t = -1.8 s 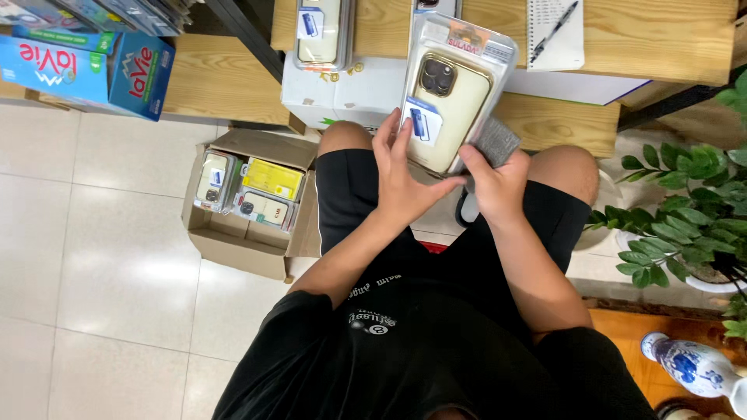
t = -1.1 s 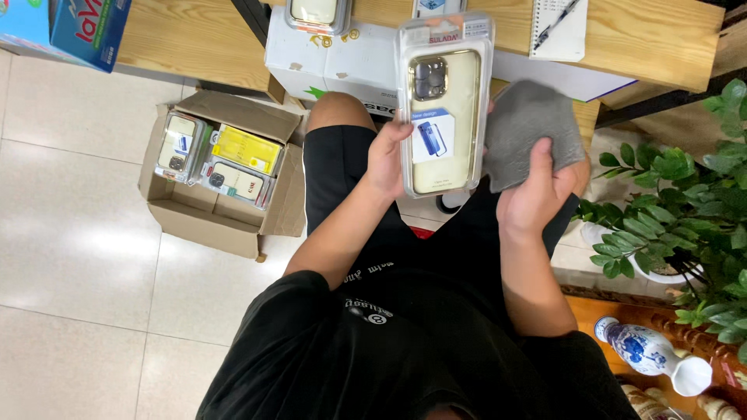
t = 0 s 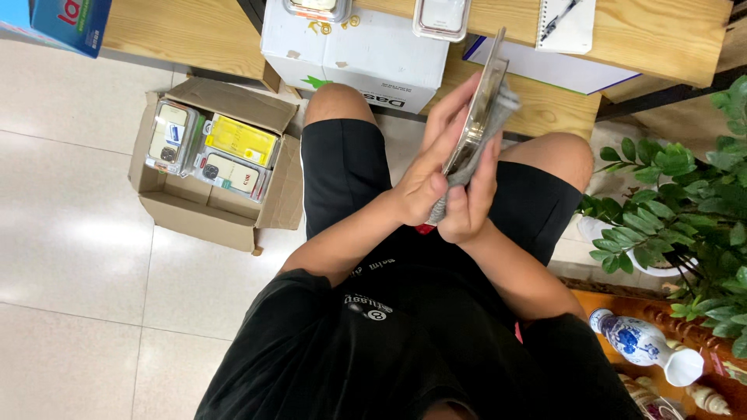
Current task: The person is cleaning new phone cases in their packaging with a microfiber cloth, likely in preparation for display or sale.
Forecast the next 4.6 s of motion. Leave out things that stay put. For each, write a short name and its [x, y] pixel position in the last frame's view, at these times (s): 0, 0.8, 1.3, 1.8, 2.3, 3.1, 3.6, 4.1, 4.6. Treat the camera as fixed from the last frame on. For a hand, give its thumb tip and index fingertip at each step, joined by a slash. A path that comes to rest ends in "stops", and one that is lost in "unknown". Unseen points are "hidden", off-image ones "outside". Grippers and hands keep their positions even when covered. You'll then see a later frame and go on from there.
packaged gold-trim phone case: [476, 119] [497, 125] [511, 157] [505, 153] [516, 156] [514, 167] [474, 124] [467, 102] [451, 89]
gray microfiber cloth: [481, 140] [503, 153] [518, 182] [507, 177] [519, 183] [530, 180] [483, 153] [459, 153] [434, 150]
left hand: [437, 176]/[470, 110] [453, 206]/[489, 139] [458, 237]/[499, 176] [454, 222]/[496, 155] [462, 226]/[508, 160] [459, 237]/[500, 181] [441, 195]/[470, 121] [424, 160]/[456, 98] [418, 118]/[467, 108]
right hand: [458, 187]/[488, 140] [512, 179]/[514, 130] [526, 209]/[525, 160] [513, 210]/[516, 162] [513, 224]/[517, 182] [559, 162]/[535, 144] [491, 171]/[511, 111] [465, 167]/[491, 108] [424, 176]/[427, 129]

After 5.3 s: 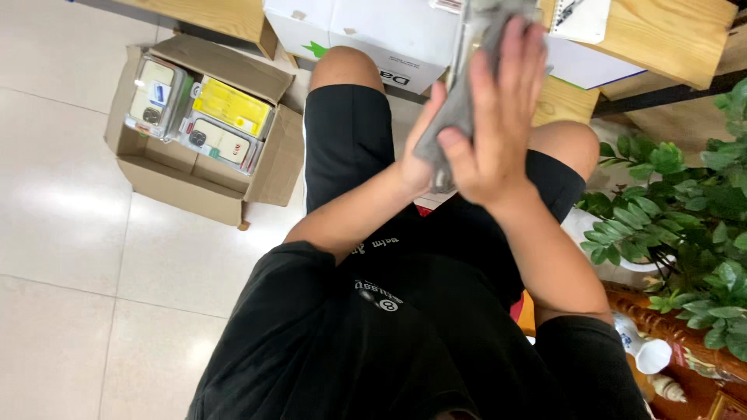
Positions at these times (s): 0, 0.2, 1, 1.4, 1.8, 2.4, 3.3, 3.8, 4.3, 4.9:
packaged gold-trim phone case: [469, 76] [466, 80] [459, 89] [474, 94] [494, 107] [480, 106] [487, 115] [487, 117] [481, 101] [448, 76]
gray microfiber cloth: [467, 99] [476, 91] [461, 137] [465, 145] [506, 113] [504, 123] [511, 119] [541, 121] [511, 130] [459, 138]
left hand: [429, 82]/[485, 66] [430, 94]/[478, 65] [417, 55]/[474, 65] [438, 65]/[491, 90] [472, 106]/[509, 95] [439, 111]/[484, 112] [457, 124]/[498, 114] [456, 137]/[474, 93] [440, 107]/[457, 63] [443, 93]/[432, 28]
right hand: [445, 139]/[474, 64] [462, 123]/[501, 52] [435, 189]/[430, 147] [444, 201]/[432, 152] [496, 135]/[523, 63] [499, 124]/[548, 72] [540, 100]/[540, 44] [574, 101]/[580, 53] [532, 119]/[564, 73] [460, 169]/[476, 134]

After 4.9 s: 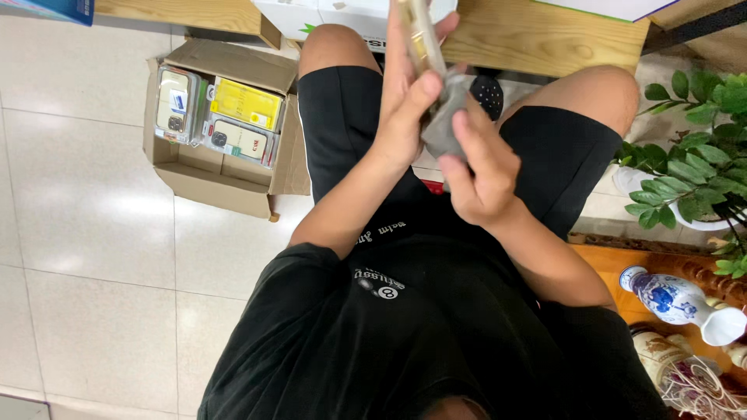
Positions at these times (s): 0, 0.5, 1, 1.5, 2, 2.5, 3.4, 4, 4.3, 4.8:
packaged gold-trim phone case: [425, 49] [464, 58] [471, 61] [479, 65] [486, 68] [454, 74] [489, 40] outside outside outside
gray microfiber cloth: [447, 117] [441, 105] [471, 60] [466, 85] [476, 90] [443, 94] [458, 65] [463, 79] [463, 76] [484, 63]
left hand: [418, 71]/outside [397, 92]/[458, 70] unknown
right hand: [453, 150]/[463, 110] [434, 148]/[440, 61] [465, 79]/outside [448, 136]/[469, 50] [470, 119]/[493, 57] [418, 157]/[427, 79] [463, 101]/[473, 34] [501, 63]/[491, 51] [500, 59]/[490, 48] [523, 48]/[507, 35]

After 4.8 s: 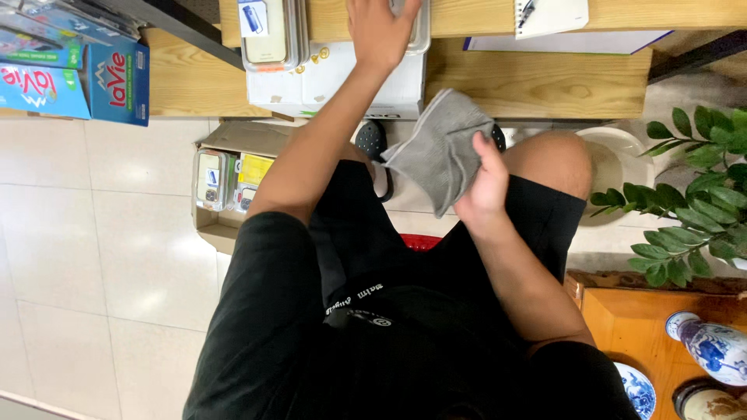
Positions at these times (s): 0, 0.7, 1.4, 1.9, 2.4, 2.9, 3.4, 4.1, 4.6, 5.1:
packaged gold-trim phone case: [411, 21] [394, 26] stops
gray microfiber cloth: [440, 149] [423, 152] [461, 146] [454, 153] [443, 150] [441, 158] [436, 183] [418, 294] [454, 311] [461, 329]
packaged gold-trim phone case: [266, 29] [266, 29] [266, 29] [266, 29] [277, 44] [235, 87] [331, 174] [348, 282] outside outside
left hand: [413, 3]/outside [388, 120]/[387, 136] [414, 75]/[389, 34] [421, 60]/[382, 25] [312, 41]/[272, 19] [295, 133]/[242, 103] [396, 218]/[336, 195] [326, 236]/[369, 229] outside/[316, 309] outside/[322, 339]
right hand: [473, 136]/[459, 122] [447, 140]/[451, 124] [496, 127]/[483, 124] [486, 129]/[476, 126] [476, 128]/[464, 124] [468, 135]/[459, 127] [437, 161]/[425, 165] [408, 270]/[399, 276] [492, 348]/[495, 309] [497, 370]/[499, 326]

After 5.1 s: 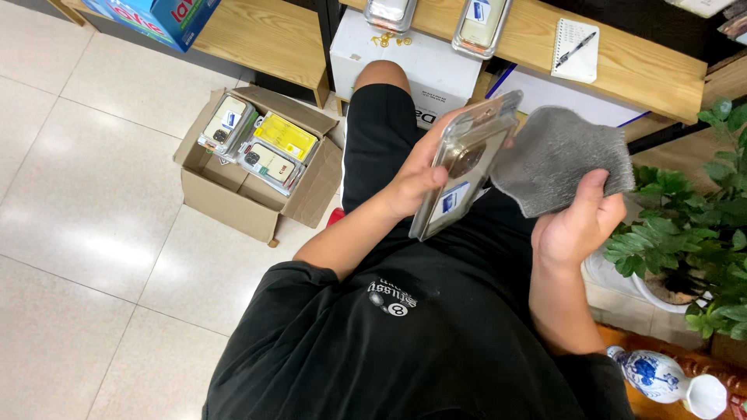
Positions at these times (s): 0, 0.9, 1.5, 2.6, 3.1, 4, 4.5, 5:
gray microfiber cloth: [563, 159] [577, 165] [577, 171] [509, 153] [458, 154] [482, 170] [505, 190] [507, 180]
packaged gold-trim phone case: [465, 167] [483, 198] [475, 200] [465, 175] [455, 140] [474, 164] [498, 177] [491, 184]
left hand: [449, 174]/[486, 105] [432, 171]/[520, 145] [434, 180]/[516, 153] [458, 151]/[485, 113] [431, 140]/[461, 88] [450, 196]/[474, 124] [464, 215]/[500, 156] [459, 222]/[495, 156]
right hand: [599, 175]/[595, 155] [601, 183]/[594, 157] [603, 189]/[591, 169] [486, 219]/[491, 171] [443, 197]/[468, 144] [474, 206]/[492, 154] [516, 225]/[506, 178] [511, 207]/[506, 174]

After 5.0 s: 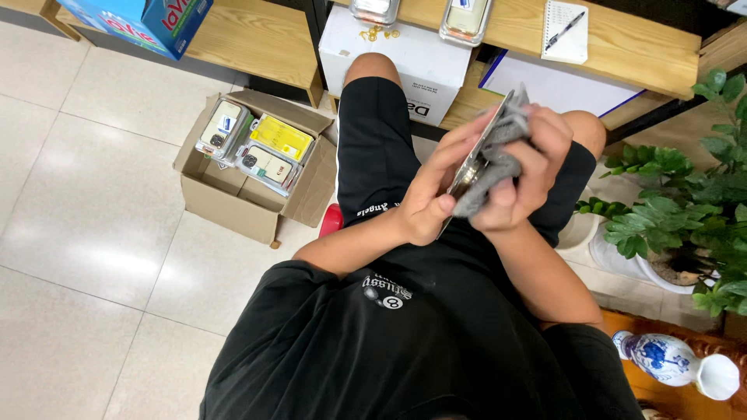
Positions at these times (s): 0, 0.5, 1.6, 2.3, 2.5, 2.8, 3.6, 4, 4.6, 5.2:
gray microfiber cloth: [496, 157] [502, 161] [480, 171] [489, 173] [506, 163] [506, 164] [500, 158] [497, 159] [481, 159] [496, 153]
packaged gold-trim phone case: [476, 157] [478, 162] [475, 165] [474, 171] [477, 173] [479, 170] [459, 179] [459, 184] [463, 163] [478, 148]
left hand: [449, 201]/[481, 133] [446, 212]/[484, 142] [453, 182]/[489, 125] [446, 192]/[491, 137] [440, 198]/[486, 144] [437, 204]/[482, 148] [413, 192]/[459, 132] [418, 196]/[460, 138] [438, 192]/[479, 123] [451, 192]/[488, 125]
right hand: [501, 183]/[495, 152] [503, 191]/[503, 153] [487, 190]/[487, 146] [506, 194]/[497, 154] [520, 180]/[510, 143] [513, 196]/[510, 153] [529, 158]/[521, 115] [503, 180]/[497, 138] [484, 190]/[493, 144] [509, 173]/[497, 137]

